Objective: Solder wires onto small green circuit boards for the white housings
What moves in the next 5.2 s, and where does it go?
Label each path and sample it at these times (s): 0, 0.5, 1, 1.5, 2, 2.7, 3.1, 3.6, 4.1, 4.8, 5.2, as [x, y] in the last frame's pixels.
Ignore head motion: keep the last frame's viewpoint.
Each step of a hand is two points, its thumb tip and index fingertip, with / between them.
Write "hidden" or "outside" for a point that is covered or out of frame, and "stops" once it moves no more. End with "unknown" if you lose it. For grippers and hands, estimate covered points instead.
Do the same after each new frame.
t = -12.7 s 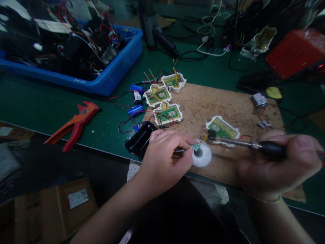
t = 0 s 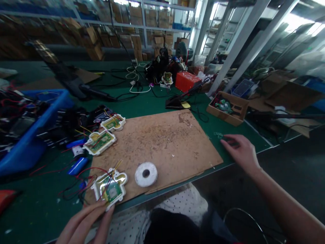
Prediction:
white solder wire spool: [146, 174] [146, 174] [146, 174] [146, 174] [146, 174] [149, 161] [148, 161] [148, 161] [147, 162] stops
white housing with circuit board and wires: [110, 187] [110, 187] [110, 187] [111, 187] [111, 187] [114, 186] [120, 187] [123, 186] [124, 187] [133, 195] [136, 191]
small green circuit board: hidden [221, 137] [199, 143] [128, 184] [122, 189] [137, 170] stops
right hand: [224, 142]/[224, 138] [225, 135]/[220, 136] [204, 140]/[202, 142] [140, 180]/[141, 176] [134, 178]/[134, 174] [148, 173]/[150, 147] [148, 173]/[150, 149] [148, 173]/[150, 150] stops

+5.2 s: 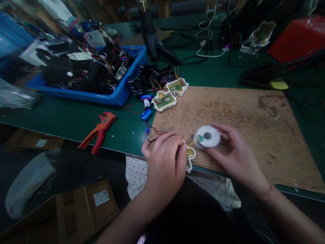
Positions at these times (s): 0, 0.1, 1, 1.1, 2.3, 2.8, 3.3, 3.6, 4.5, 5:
black and red soldering iron: [302, 66] [302, 66] [302, 66] [302, 66] hidden [270, 83] [252, 96] [251, 96] [246, 97] [248, 98]
white solder wire spool: [207, 137] [207, 137] [205, 129] stops
white housing with circuit board and wires: [187, 157] [188, 157] [184, 152] [185, 153] hidden hidden [182, 142] [186, 151] [186, 155] hidden
small green circuit board: [200, 138] [200, 138] [198, 129] stops
left hand: [183, 147]/[186, 146] [182, 148]/[186, 145] [190, 142]/[190, 146] [189, 141]/[188, 145] [192, 143]/[196, 145] [191, 137]/[194, 140] [192, 136]/[194, 139] [189, 134]/[190, 136] [193, 134]/[194, 135] [195, 136]/[194, 139]
right hand: [205, 146]/[211, 126] [206, 146]/[211, 126] [202, 139]/[208, 123] [204, 141]/[210, 122] unknown

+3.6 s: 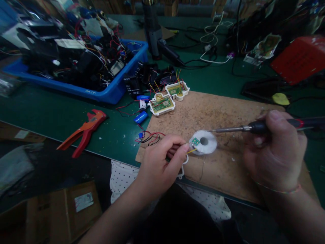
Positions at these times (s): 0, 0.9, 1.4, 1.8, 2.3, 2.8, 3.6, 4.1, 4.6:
black and red soldering iron: [279, 125] [274, 128] [275, 129] [272, 131] [269, 131] [269, 131] [269, 131] [270, 131] [275, 126]
left hand: [187, 148]/[187, 150] [191, 148]/[192, 149] [193, 149]/[192, 154] stops
right hand: [269, 114]/[264, 123] [251, 121]/[251, 127] [252, 122]/[253, 128] [248, 124]/[247, 131] [242, 127]/[242, 132] [240, 126]/[240, 132] [242, 126]/[241, 131] [242, 126]/[243, 131] [267, 119]/[259, 114]

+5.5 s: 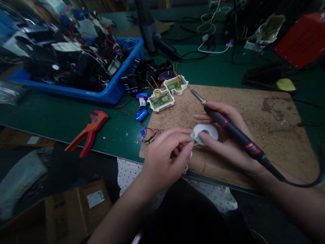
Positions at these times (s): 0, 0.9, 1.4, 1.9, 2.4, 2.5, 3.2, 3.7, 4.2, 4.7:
black and red soldering iron: [236, 134] [234, 135] [234, 136] [234, 137] [234, 138] [233, 138] [231, 139] [232, 137] [234, 137] [235, 138]
white housing with circuit board and wires: [186, 163] [177, 155] [176, 153] [177, 154] [176, 155] [176, 155] [177, 158] [176, 155] [180, 158] [180, 158]
left hand: [189, 145]/[193, 145] [179, 163]/[184, 160] [182, 161]/[185, 161] [186, 158]/[184, 155] [184, 163]/[183, 160] [185, 163]/[183, 159] [179, 158]/[182, 154] [187, 146]/[187, 146] [184, 148]/[185, 148] [185, 147]/[184, 148]
right hand: [199, 138]/[208, 106] [198, 138]/[205, 108] [198, 137]/[205, 109] [199, 137]/[204, 110] stops

